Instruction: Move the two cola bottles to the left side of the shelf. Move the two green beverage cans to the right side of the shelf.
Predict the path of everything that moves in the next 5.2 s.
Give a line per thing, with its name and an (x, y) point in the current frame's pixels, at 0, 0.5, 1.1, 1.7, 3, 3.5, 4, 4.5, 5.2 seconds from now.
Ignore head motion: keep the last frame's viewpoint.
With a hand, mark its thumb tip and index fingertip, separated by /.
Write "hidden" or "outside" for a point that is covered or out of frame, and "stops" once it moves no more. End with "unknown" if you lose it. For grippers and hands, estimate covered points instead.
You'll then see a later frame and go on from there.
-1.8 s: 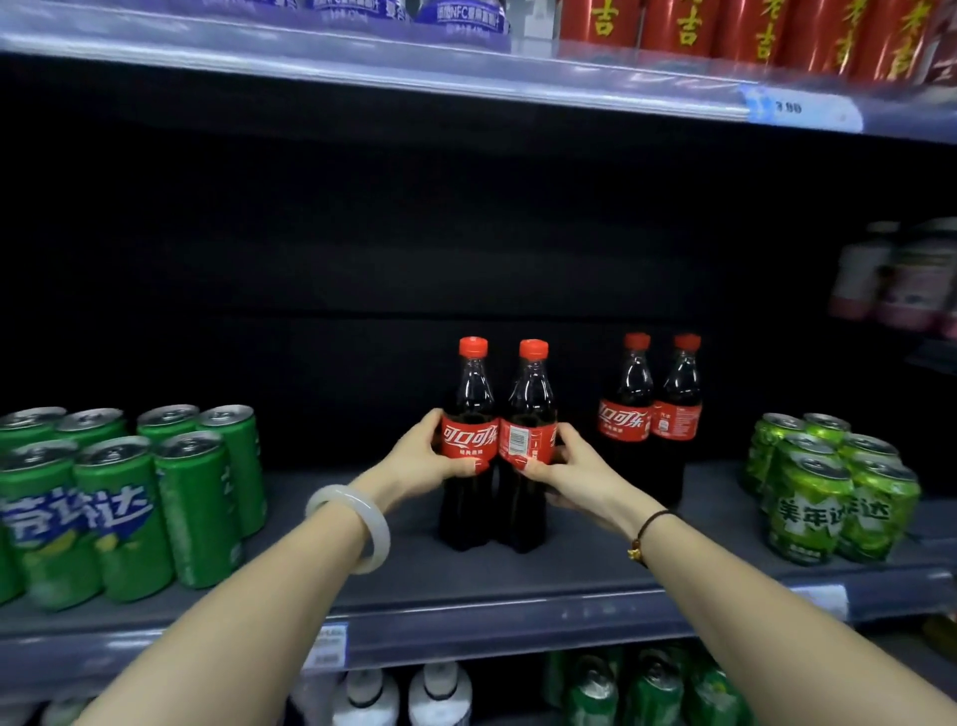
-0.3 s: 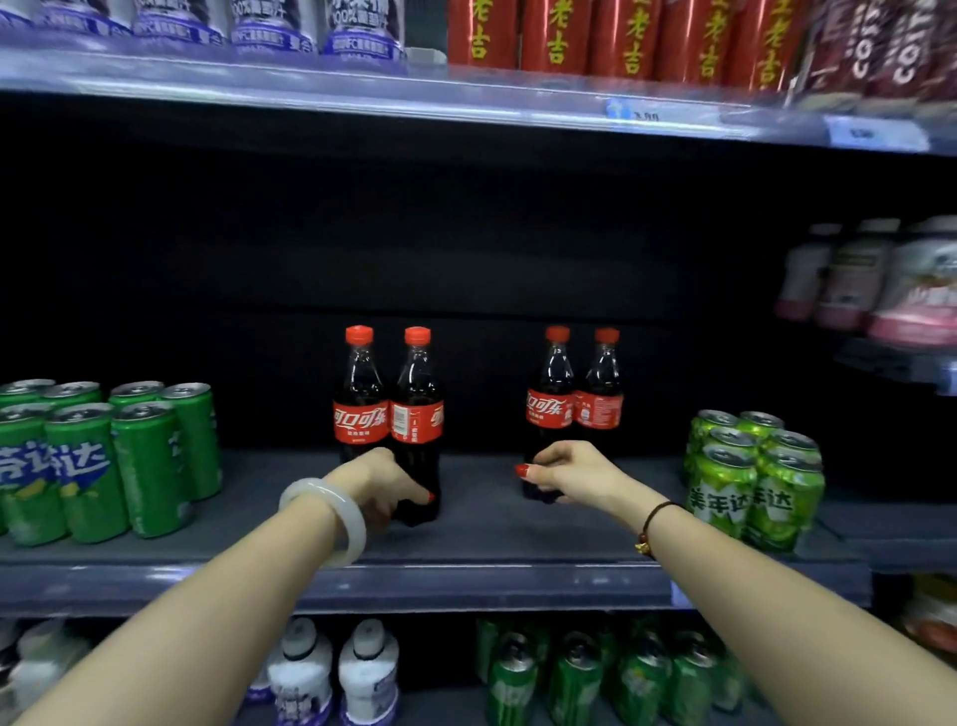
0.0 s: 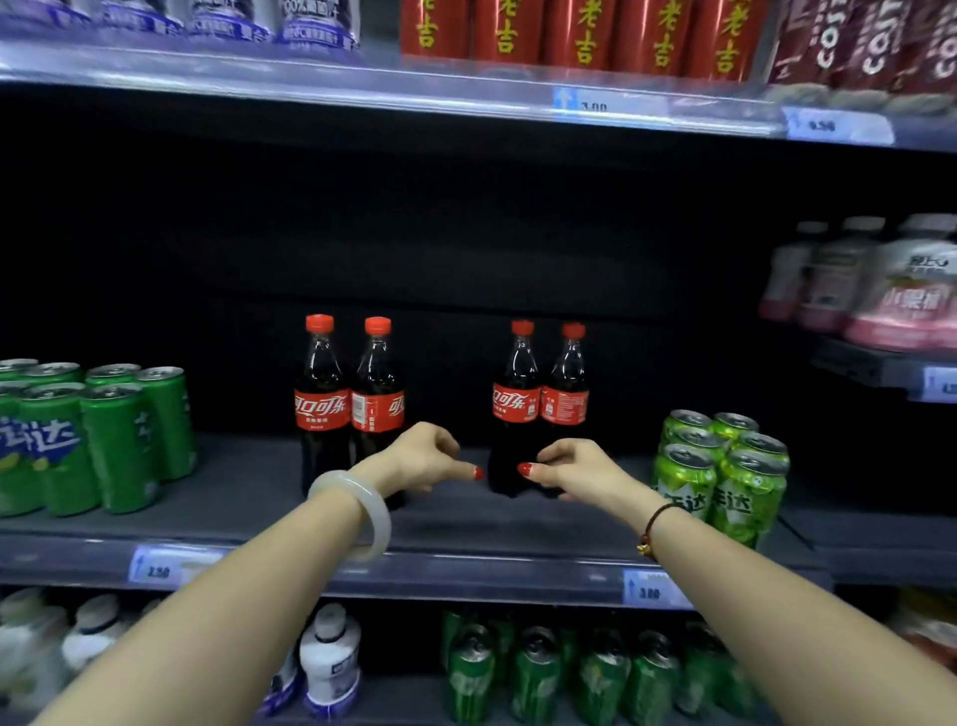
cola bottle with red label: (516, 406) (514, 408) (484, 419) (454, 428) stops
cola bottle with red label: (565, 404) (562, 410) (535, 418) (508, 428) stops
lime green Mirinda can: (682, 486) (682, 486) (682, 486) (682, 486) (679, 500) (687, 503) (697, 502) stops
lime green Mirinda can: (758, 449) (758, 449) (758, 449) (758, 449) (758, 449) (758, 449) (758, 449) (762, 454) (732, 446)
left hand: (482, 468)/(460, 448) (522, 417)/(496, 387) (497, 427)/(488, 408) (471, 432)/(457, 415) (712, 470)/(662, 434) (722, 475)/(691, 460) (731, 455)/(688, 454) (715, 439)/(692, 442) (695, 431)/(667, 436)
right hand: (518, 467)/(535, 458) (550, 416)/(585, 393) (522, 422)/(544, 405) (496, 435)/(521, 411) (755, 473)/(763, 445) (758, 477)/(749, 466) (767, 455)/(752, 438) (762, 442)/(752, 443) (734, 442)/(725, 445)

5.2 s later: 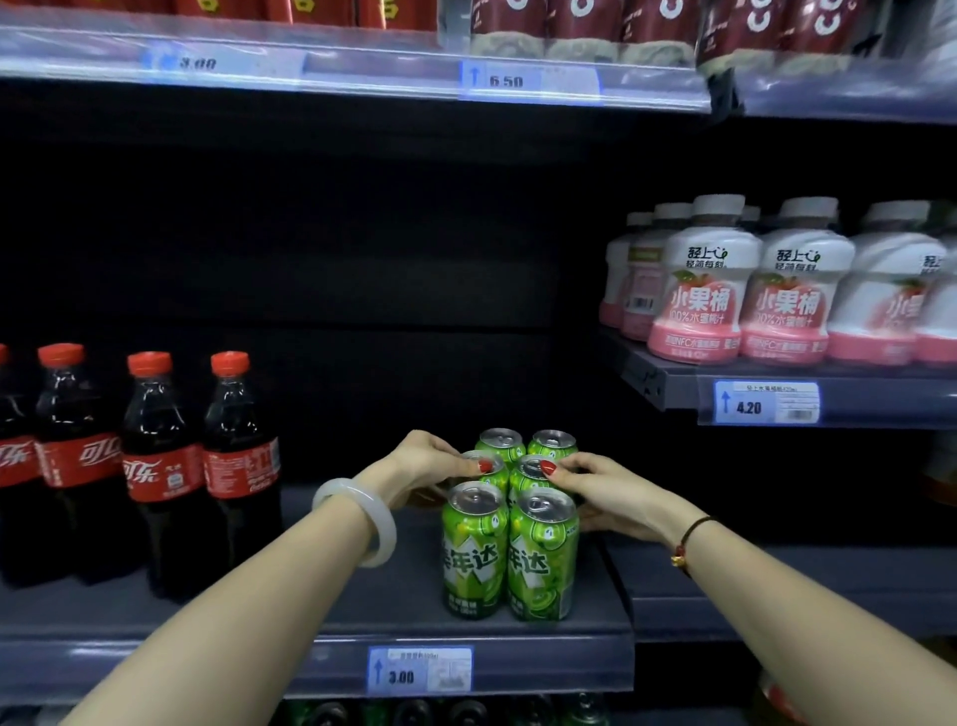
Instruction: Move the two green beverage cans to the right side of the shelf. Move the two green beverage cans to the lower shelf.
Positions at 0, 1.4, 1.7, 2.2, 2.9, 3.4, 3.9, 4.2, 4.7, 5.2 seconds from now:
lime green Mirinda can: (499, 446) (481, 446) (478, 445) (467, 466) stops
lime green Mirinda can: (552, 446) (528, 446) (531, 445) (525, 448) (515, 453) (515, 453) hidden hidden hidden hidden
left hand: (490, 463)/(471, 468) (472, 435)/(461, 434) (471, 438)/(456, 435) (437, 463)/(430, 473) outside outside outside/(236, 714) outside/(255, 701) outside/(240, 705) outside
right hand: (542, 474)/(545, 475) (533, 435)/(538, 436) (546, 438)/(548, 443) (497, 459)/(501, 458) (231, 706)/(243, 697) outside outside/(348, 694) outside/(355, 685) outside/(312, 690) outside/(311, 699)

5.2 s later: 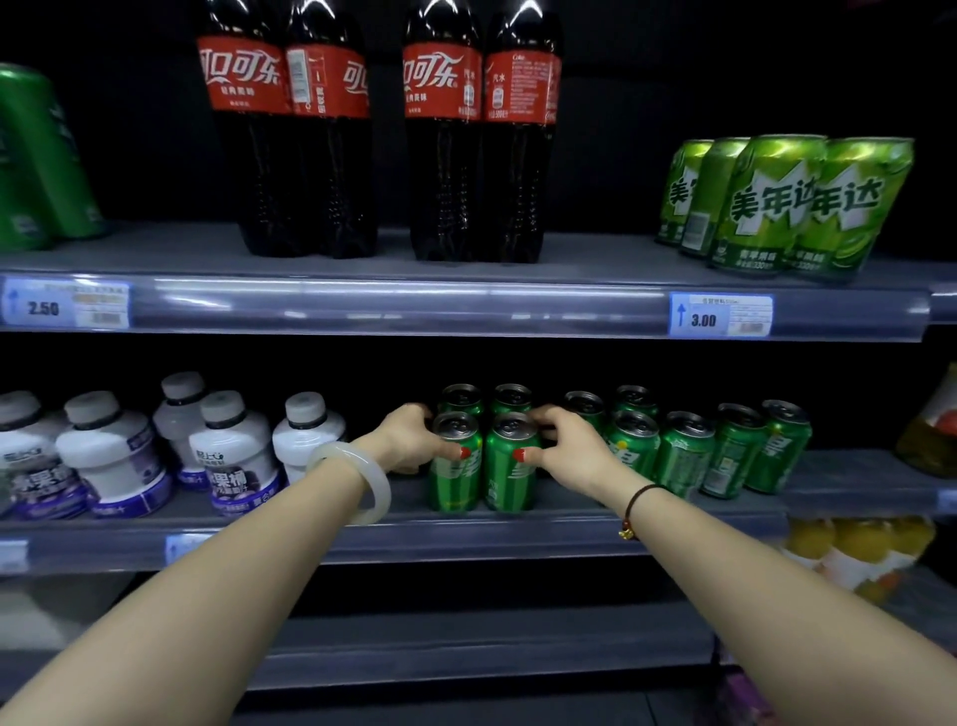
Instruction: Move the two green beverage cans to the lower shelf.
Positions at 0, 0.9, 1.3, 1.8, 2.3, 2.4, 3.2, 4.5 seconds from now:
dark green Sprite can: (631, 448) (631, 448) (635, 458) (630, 461) (595, 460) stops
dark green Sprite can: (682, 455) (682, 455) (681, 458) (671, 461) (638, 461) (639, 460) (639, 463) (661, 456)
dark green Sprite can: (632, 401) (632, 401) (632, 401) (632, 401) (632, 401) (632, 401) (633, 404) (612, 397)
left hand: (466, 451)/(448, 434) (624, 450)/(579, 420) (648, 446)/(600, 430) (642, 444)/(607, 421) (600, 447)/(575, 421) (606, 446)/(580, 419) (609, 439)/(562, 401) (617, 435)/(577, 407)
right hand: (516, 450)/(530, 408) (682, 451)/(685, 416) (678, 442)/(681, 405) (669, 440)/(676, 403) (635, 443)/(642, 408) (640, 444)/(647, 409) (636, 411)/(631, 394) (637, 432)/(632, 412)

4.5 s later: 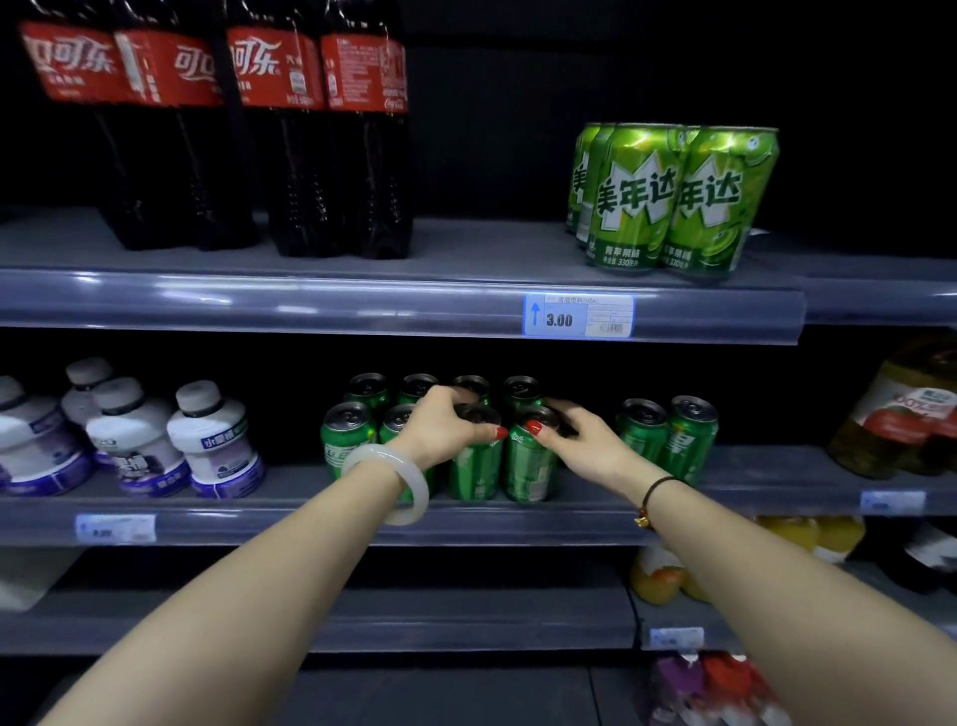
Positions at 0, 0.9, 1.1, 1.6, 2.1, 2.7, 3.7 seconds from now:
dark green Sprite can: (476, 454) (488, 434) stops
dark green Sprite can: (532, 455) (595, 434) stops
dark green Sprite can: (640, 436) (637, 444) (634, 444) (618, 453) (586, 453) stops
dark green Sprite can: (688, 439) (688, 439) (682, 441) (663, 442) (631, 442) (610, 426) (633, 456)
left hand: (503, 431)/(476, 400) (655, 431)/(607, 394) (659, 434)/(620, 396) (643, 447)/(620, 420) (608, 447)/(589, 414) (607, 451)/(586, 415) (606, 446)/(581, 411)
right hand: (528, 428)/(535, 406) (695, 433)/(705, 389) (690, 431)/(699, 391) (673, 425)/(668, 401) (640, 422)/(634, 398) (607, 404)/(607, 385) (642, 440)/(640, 410)

